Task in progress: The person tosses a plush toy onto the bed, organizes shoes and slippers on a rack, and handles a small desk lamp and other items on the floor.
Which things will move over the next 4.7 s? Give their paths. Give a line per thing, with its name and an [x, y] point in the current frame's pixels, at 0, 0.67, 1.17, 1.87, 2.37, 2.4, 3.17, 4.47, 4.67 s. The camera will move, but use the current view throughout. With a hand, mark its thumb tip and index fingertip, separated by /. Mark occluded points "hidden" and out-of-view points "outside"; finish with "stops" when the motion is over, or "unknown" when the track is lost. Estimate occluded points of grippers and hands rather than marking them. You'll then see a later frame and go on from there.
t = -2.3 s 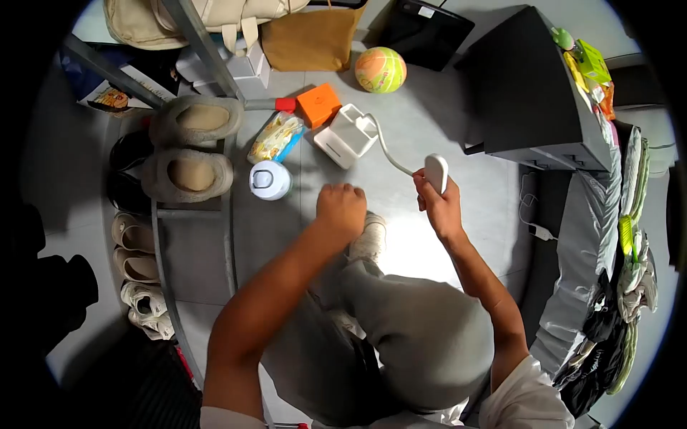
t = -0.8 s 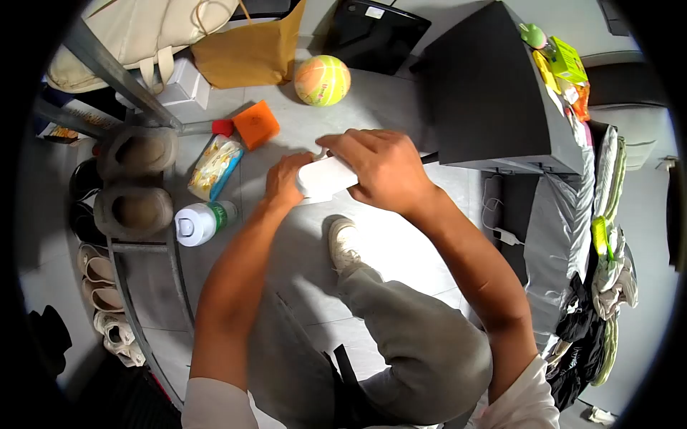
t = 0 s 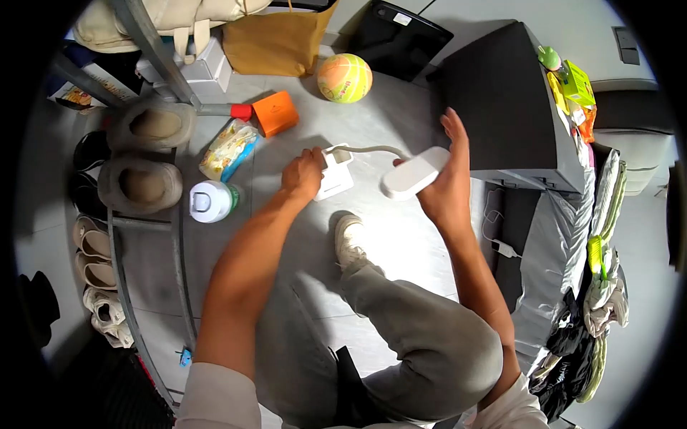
white gooseneck desk lamp: [335, 168] [357, 197] [319, 255] [197, 269] [185, 286] [192, 288] [338, 208] [370, 122] [370, 122]
left hand: [319, 175]/[316, 154] [321, 202]/[329, 186] [269, 270]/[281, 254] [169, 319]/[160, 286] [164, 327]/[149, 296] [170, 327]/[156, 296] [312, 218]/[316, 186] [323, 189]/[318, 174] [315, 187]/[309, 172]
right hand: [400, 164]/[453, 114] [367, 145]/[359, 178] [290, 288]/[329, 240] [60, 332]/[54, 324] [66, 326]/[53, 311] [68, 324]/[55, 309] [267, 168]/[244, 161] [451, 143]/[424, 134] [339, 153]/[347, 146]

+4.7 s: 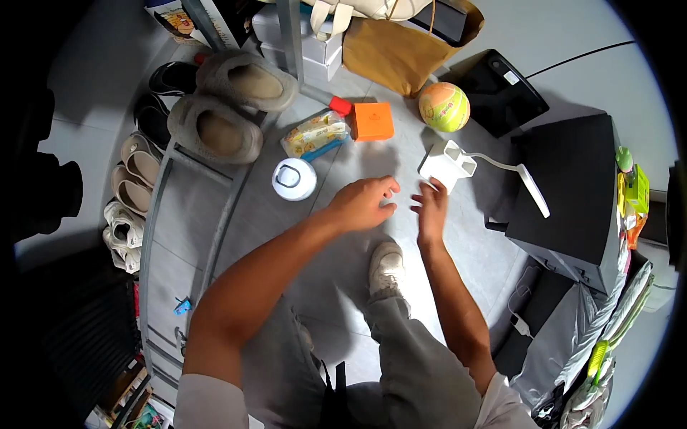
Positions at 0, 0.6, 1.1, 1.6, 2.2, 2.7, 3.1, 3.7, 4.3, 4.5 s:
orange box: [372, 121] [372, 132] [480, 270] [622, 244] stops
green spray can with white cap: [294, 179] [294, 179] [294, 179] [294, 179] [294, 179] [303, 177] [403, 120] [424, 115] stops
yellow and blue tissue pack: [316, 134] [316, 134] [316, 134] [316, 134] [316, 134] [316, 134] [316, 134] [316, 134] [316, 134] [301, 146]
left hand: [393, 206]/[393, 190] [371, 236]/[371, 220] [413, 271]/[414, 255] [427, 268]/[431, 251] [383, 270]/[378, 244] [345, 261]/[329, 254] [357, 257]/[341, 247] [348, 250]/[333, 240] [329, 246]/[312, 235] [301, 238]/[287, 231]
right hand: [423, 183]/[429, 179] [360, 153]/[383, 122] [462, 291]/[496, 273] [616, 248]/[630, 257] [347, 214]/[329, 159] [295, 205]/[300, 159] [392, 114]/[419, 101] [410, 113]/[443, 108] [335, 153]/[341, 135] [307, 153]/[299, 125]

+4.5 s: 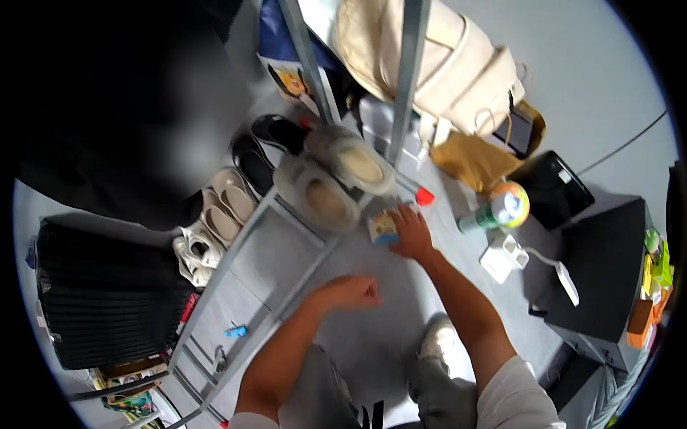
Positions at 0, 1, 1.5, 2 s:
yellow and blue tissue pack: [386, 225] [436, 233] [450, 242] hidden
left hand: [381, 303]/[369, 295] [404, 303]/[396, 291] [365, 279]/[362, 266] [373, 252]/[373, 249]
right hand: [394, 233]/[391, 209] [425, 243]/[436, 215] [376, 234]/[371, 224] [357, 143]/[352, 126]

